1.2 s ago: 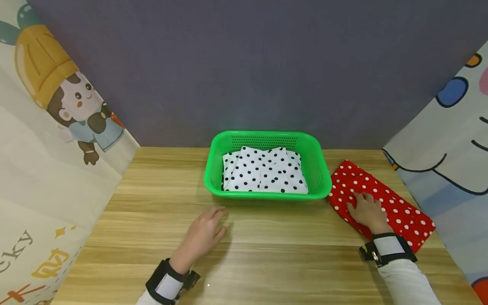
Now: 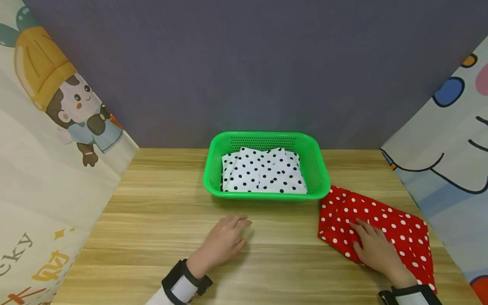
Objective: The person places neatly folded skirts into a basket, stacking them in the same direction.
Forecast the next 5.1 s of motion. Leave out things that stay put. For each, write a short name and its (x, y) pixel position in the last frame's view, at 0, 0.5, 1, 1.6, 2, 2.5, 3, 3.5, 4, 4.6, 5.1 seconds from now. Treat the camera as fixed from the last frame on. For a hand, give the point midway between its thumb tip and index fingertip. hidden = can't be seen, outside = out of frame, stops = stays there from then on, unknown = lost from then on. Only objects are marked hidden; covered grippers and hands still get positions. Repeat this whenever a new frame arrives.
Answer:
red polka-dot folded skirt: (379, 232) (371, 246) (356, 251) (330, 251) (317, 250) (298, 250) (282, 247) (274, 247) (266, 247) stops
left hand: (250, 233) (268, 240) (289, 254) (299, 262) (289, 263) (267, 259) (250, 256) (241, 256) (234, 257) (231, 239) (221, 225)
right hand: (357, 238) (353, 259) (339, 268) (314, 269) (302, 269) (309, 258) (319, 249) (309, 252) (301, 252) (306, 233) (308, 227)

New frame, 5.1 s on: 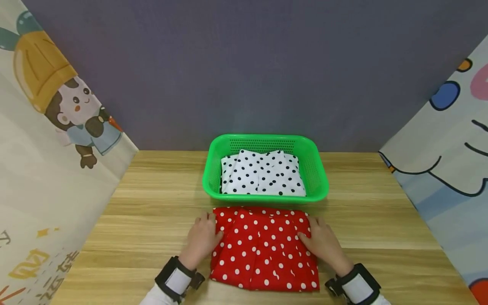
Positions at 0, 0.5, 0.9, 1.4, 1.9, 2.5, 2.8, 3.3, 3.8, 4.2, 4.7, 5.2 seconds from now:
red polka-dot folded skirt: (264, 248) (264, 248) (264, 248) (264, 248) (264, 249) (266, 245) (266, 233) (266, 210) (266, 191) (266, 179) (265, 167) (263, 166)
left hand: (220, 227) (220, 229) (221, 229) (225, 230) (223, 232) (221, 230) (220, 218) (222, 195) (224, 176) (226, 164) (227, 152) (227, 150)
right hand: (307, 228) (308, 233) (305, 233) (304, 233) (306, 233) (311, 229) (311, 218) (311, 193) (308, 173) (308, 162) (305, 149) (302, 150)

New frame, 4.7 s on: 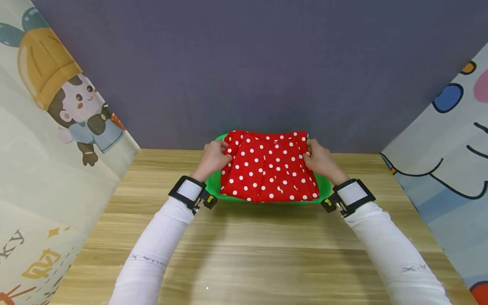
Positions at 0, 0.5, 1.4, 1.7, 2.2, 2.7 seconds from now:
red polka-dot folded skirt: (268, 167) (266, 166) (264, 174) stops
left hand: (230, 151) (230, 149) (231, 158) (233, 161) (232, 167) (232, 161)
right hand: (309, 149) (306, 151) (297, 157) (297, 159) stops

